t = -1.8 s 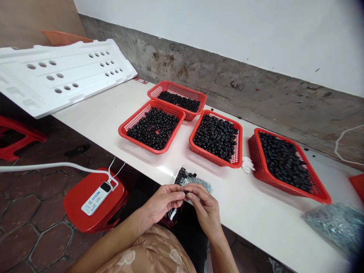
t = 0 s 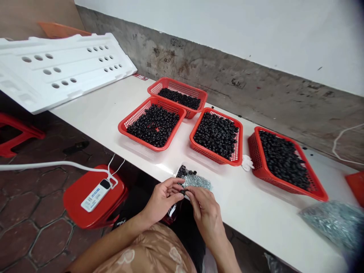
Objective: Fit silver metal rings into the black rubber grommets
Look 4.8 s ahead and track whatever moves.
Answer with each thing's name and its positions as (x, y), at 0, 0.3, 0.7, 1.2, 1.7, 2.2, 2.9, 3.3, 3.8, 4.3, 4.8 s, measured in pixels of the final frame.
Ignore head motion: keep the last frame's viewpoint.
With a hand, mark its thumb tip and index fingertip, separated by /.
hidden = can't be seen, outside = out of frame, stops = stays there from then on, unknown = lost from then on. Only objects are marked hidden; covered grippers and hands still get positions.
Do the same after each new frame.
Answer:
black rubber grommet: (184, 192) (183, 191) (183, 189) (184, 191) (185, 194) (183, 193) (216, 167) hidden hidden hidden hidden
left hand: (185, 195)/(185, 182) (186, 194)/(185, 182) (185, 191)/(182, 180) (186, 192)/(185, 196) (186, 192)/(186, 197) (185, 196)/(187, 199) (181, 191)/(183, 195) (182, 195)/(183, 194) (181, 196)/(183, 194) (187, 192)/(189, 187) (182, 189)/(183, 187)
right hand: (191, 192)/(185, 191) (189, 192)/(182, 188) (184, 193)/(180, 182) (181, 194)/(181, 183) (180, 194)/(180, 186) (180, 198)/(179, 190) (209, 172)/(213, 163) (199, 168)/(199, 166) (202, 175)/(198, 176) (188, 189)/(184, 193) (197, 190)/(192, 188)

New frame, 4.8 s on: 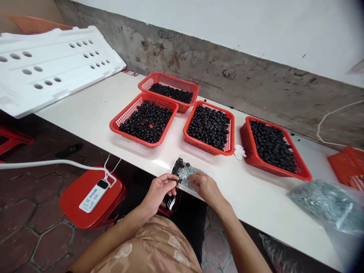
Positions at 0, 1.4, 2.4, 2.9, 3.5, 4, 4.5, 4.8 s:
black rubber grommet: (179, 180) hidden (184, 176) (182, 180) (171, 176) (177, 180) (180, 179) (183, 181)
left hand: (178, 182)/(179, 180) (191, 174)/(192, 178) (186, 173)/(187, 173) (185, 179)/(181, 178) (170, 175)/(170, 172) (175, 179)/(177, 178) (180, 180)/(181, 178) (185, 181)/(184, 183)
right hand: (193, 182)/(188, 181) (199, 176)/(194, 176) (192, 182)/(188, 180) (187, 186)/(181, 179) (190, 175)/(186, 169) (183, 177)/(180, 183) (188, 177)/(182, 172) (188, 182)/(180, 170)

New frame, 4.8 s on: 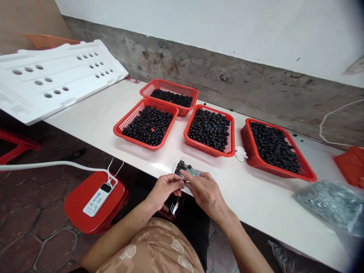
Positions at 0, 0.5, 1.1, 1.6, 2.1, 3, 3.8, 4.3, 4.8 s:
left hand: (187, 182)/(186, 184) (185, 183)/(185, 182) (184, 185)/(184, 180) (184, 184)/(182, 182) (181, 180)/(178, 178) (183, 181)/(182, 185) (185, 187)/(185, 192) (185, 186)/(186, 184) (178, 183)/(180, 180)
right hand: (190, 183)/(181, 171) (188, 182)/(180, 179) (189, 182)/(184, 183) (185, 182)/(184, 184) (181, 183)/(178, 173) (178, 184)/(178, 174) (181, 190)/(178, 185) (185, 186)/(187, 185) (206, 159)/(204, 160)

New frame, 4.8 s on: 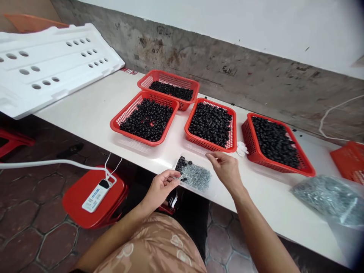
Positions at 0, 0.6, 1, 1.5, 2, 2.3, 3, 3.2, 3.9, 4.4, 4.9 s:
black rubber grommet: hidden hidden hidden hidden (190, 170) (186, 174) (184, 180) (184, 178) (187, 192) (179, 177) (181, 179)
left hand: (179, 181)/(181, 176) (180, 180)/(181, 174) (180, 180)/(181, 173) (179, 179)/(181, 173) (184, 177)/(184, 169) (187, 174)/(186, 167) (186, 177)/(183, 176) (187, 178)/(185, 174) (189, 192)/(189, 188) (179, 177)/(178, 174) (181, 177)/(181, 175)
right hand: (207, 155)/(205, 156) (192, 163)/(192, 162) (192, 165)/(192, 163) (193, 167)/(191, 163) (190, 173)/(189, 168) (193, 173)/(189, 168) (195, 173)/(191, 173) (194, 176)/(189, 174) (186, 194)/(183, 171) (187, 174)/(184, 176) (185, 173)/(184, 175)

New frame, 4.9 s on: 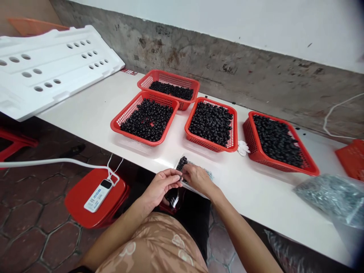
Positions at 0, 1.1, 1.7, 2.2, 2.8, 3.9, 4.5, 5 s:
left hand: (181, 177)/(182, 175) (180, 175)/(180, 173) (180, 175)/(179, 173) (184, 176)/(184, 179) (185, 179)/(185, 179) (186, 182)/(184, 180) (183, 182)/(182, 178) (184, 180)/(180, 178)
right hand: (185, 173)/(184, 174) (184, 170)/(182, 173) (182, 171)/(183, 172) (186, 178)/(183, 173) (187, 177)/(180, 177) (188, 181)/(186, 183) (187, 180)/(184, 183) (184, 183)/(178, 174)

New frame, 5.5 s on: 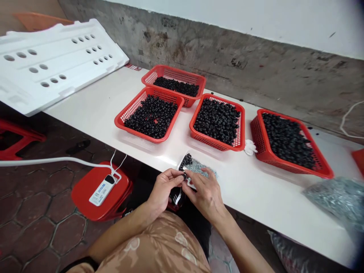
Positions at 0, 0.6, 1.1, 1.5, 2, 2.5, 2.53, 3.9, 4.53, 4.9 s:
black rubber grommet: hidden hidden hidden hidden (182, 172) (182, 171) (183, 171) (182, 178) (186, 179) (187, 180)
left hand: (186, 177)/(183, 175) (187, 178)/(189, 179) (187, 180)/(189, 181) (190, 181)/(191, 184) (180, 172)/(182, 170) (180, 172)/(182, 169) (180, 173)/(182, 169) (185, 179)/(176, 180) (191, 184)/(184, 182) (190, 183)/(186, 182)
right hand: (186, 179)/(183, 171) (185, 182)/(183, 174) (183, 181)/(183, 174) (185, 185)/(182, 181) (215, 139)/(226, 124) (190, 161)/(195, 163) (190, 162)/(195, 163) (191, 169)/(188, 174) (191, 179)/(186, 180) (192, 179)/(188, 171)

